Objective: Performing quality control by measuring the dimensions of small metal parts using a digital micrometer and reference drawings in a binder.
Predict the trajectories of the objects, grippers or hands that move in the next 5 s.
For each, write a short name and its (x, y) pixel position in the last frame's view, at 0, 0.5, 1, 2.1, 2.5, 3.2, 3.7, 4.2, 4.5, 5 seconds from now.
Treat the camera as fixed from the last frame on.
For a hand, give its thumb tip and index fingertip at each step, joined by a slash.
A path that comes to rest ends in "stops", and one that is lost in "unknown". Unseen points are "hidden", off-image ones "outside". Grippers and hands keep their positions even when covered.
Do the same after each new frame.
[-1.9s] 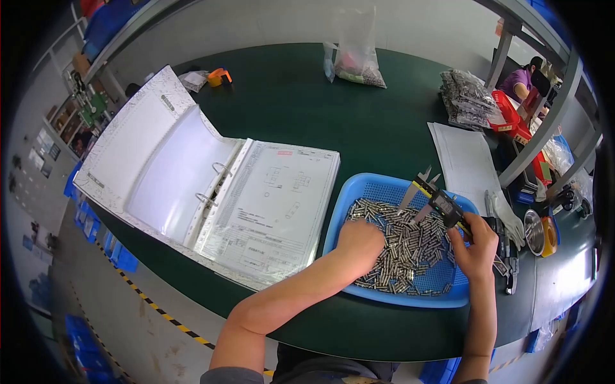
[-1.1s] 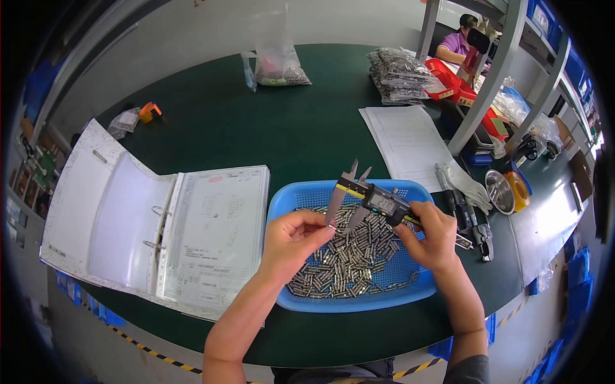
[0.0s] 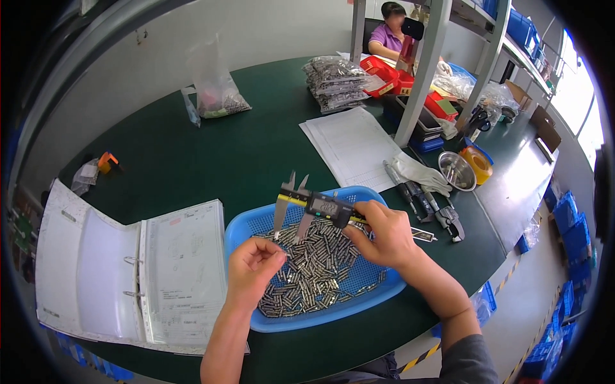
digital caliper: (344, 213) (377, 165) (365, 177) (330, 170) stops
grey and black digital micrometer: (446, 216) (446, 216) (446, 216) (446, 216) (441, 213) (449, 223) (464, 215) (332, 196) (323, 215) (326, 220)
small metal pin: (286, 254) hidden hidden hidden hidden (298, 259) (294, 253) (289, 245) stops
left hand: (284, 257)/(279, 253) (294, 255)/(287, 254) (292, 258)/(286, 256) (281, 265)/(277, 264) (292, 267)/(288, 264) (299, 265)/(292, 264) (297, 255)/(290, 256) (290, 243)/(286, 242) (289, 244)/(285, 241) unknown
right hand: (348, 230)/(358, 210) (370, 169)/(391, 178) (361, 182)/(370, 180) (393, 285)/(399, 278) (450, 224)/(455, 218) (448, 232)/(455, 218) (463, 202)/(461, 212) (346, 177)/(312, 182) (342, 178)/(308, 208) (349, 174)/(310, 214)

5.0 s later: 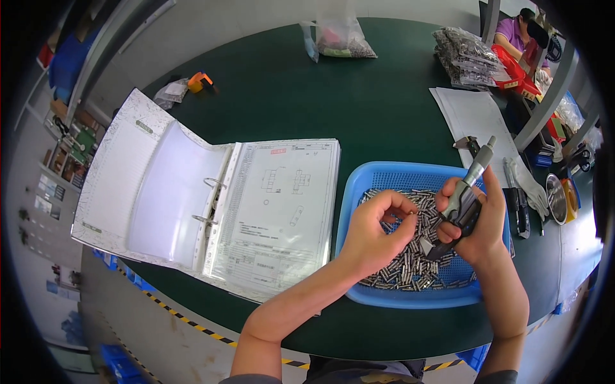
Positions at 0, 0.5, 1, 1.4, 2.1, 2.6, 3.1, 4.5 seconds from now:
grey and black digital micrometer: (461, 202) (462, 199) (463, 203) (472, 199) (482, 201) (485, 201) (492, 201) (469, 205)
small metal pin: (413, 211) (413, 215) (418, 219) (413, 228) (410, 228) (410, 229) (408, 230) hidden
right hand: (491, 162)/(450, 190) (492, 164)/(452, 189) (492, 167)/(449, 190) (488, 165)/(443, 188) (488, 164)/(438, 191) (490, 163)/(442, 189) (488, 164)/(438, 190) (501, 170)/(457, 191)

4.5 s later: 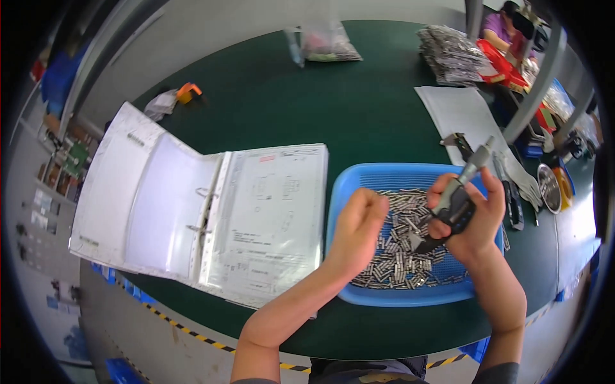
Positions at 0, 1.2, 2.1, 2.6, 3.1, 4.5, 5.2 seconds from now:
grey and black digital micrometer: (454, 201) hidden (403, 177) (433, 198) (437, 200) (438, 195) (435, 199)
left hand: (383, 201)/(382, 212) (388, 221)/(388, 212) (360, 190)/(366, 185) (389, 225)/(390, 213) (394, 228)/(394, 219) (377, 238)/(373, 232) (392, 226)/(393, 220)

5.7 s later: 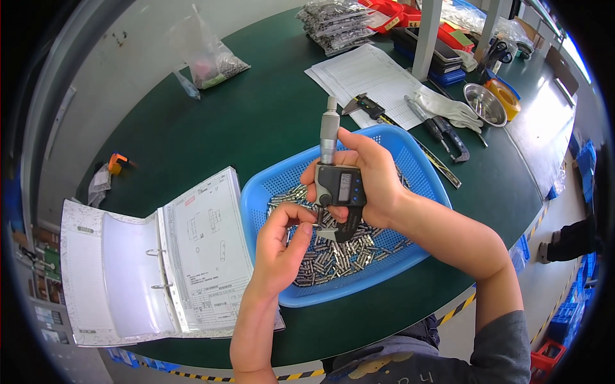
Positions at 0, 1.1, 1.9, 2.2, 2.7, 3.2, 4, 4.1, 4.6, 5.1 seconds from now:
small metal pin: hidden (297, 214) (309, 227) (311, 229) (298, 224) (304, 226) stops

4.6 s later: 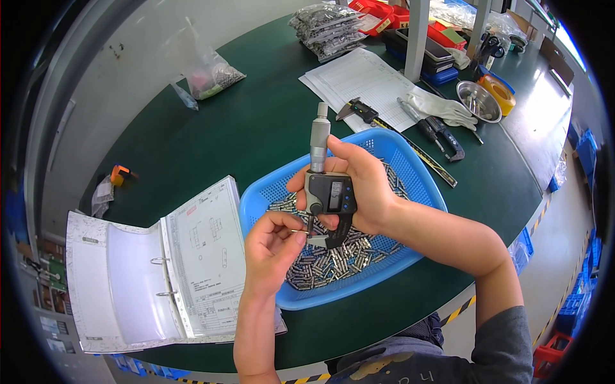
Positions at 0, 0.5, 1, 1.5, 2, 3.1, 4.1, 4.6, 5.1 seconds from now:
small metal pin: (301, 232) (302, 232) (308, 231) (308, 222) (308, 219) (314, 222) (306, 227) stops
right hand: (335, 134)/(295, 186) (327, 136)/(298, 189) (335, 137)/(306, 187) (344, 144)/(310, 180) (346, 158)/(309, 174) (347, 148)/(315, 177) (335, 156)/(305, 184) (332, 160)/(303, 190) (344, 124)/(305, 182)

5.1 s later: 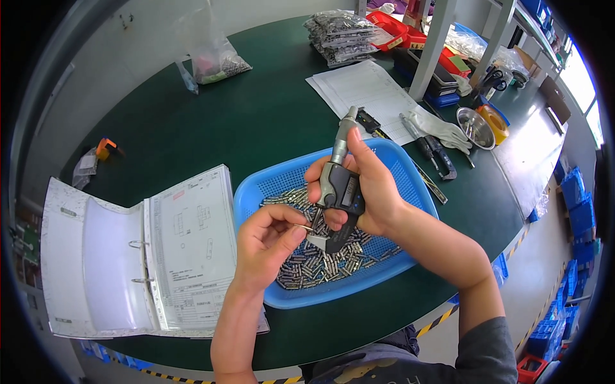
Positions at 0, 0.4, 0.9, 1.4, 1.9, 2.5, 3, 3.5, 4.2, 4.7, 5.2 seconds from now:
grey and black digital micrometer: (340, 184) (345, 183) (343, 186) (342, 187) (334, 201) (332, 206) (327, 205) (307, 202) (407, 164) (402, 148) (368, 167)
small metal pin: (305, 228) (308, 229) (312, 231) (307, 232) (296, 230) (298, 232) (292, 229) (264, 205) hidden hidden hidden
left hand: (301, 230)/(299, 218) (302, 229)/(300, 222) (304, 229)/(303, 224) (299, 232)/(301, 224) (290, 238)/(289, 226) (293, 240)/(290, 224) (291, 237)/(286, 223) (252, 200)/(252, 197) (405, 127)/(403, 124) (300, 187)/(294, 183) (321, 246)/(322, 233)
right hand: (358, 128)/(312, 178) (360, 131)/(316, 175) (363, 129)/(315, 179) (364, 127)/(309, 181) (311, 231)/(309, 219) (313, 237)/(307, 224) (308, 234)/(305, 223) (299, 230)/(293, 219) (429, 176)/(399, 181) (416, 157)/(384, 153) (376, 140)/(355, 137)

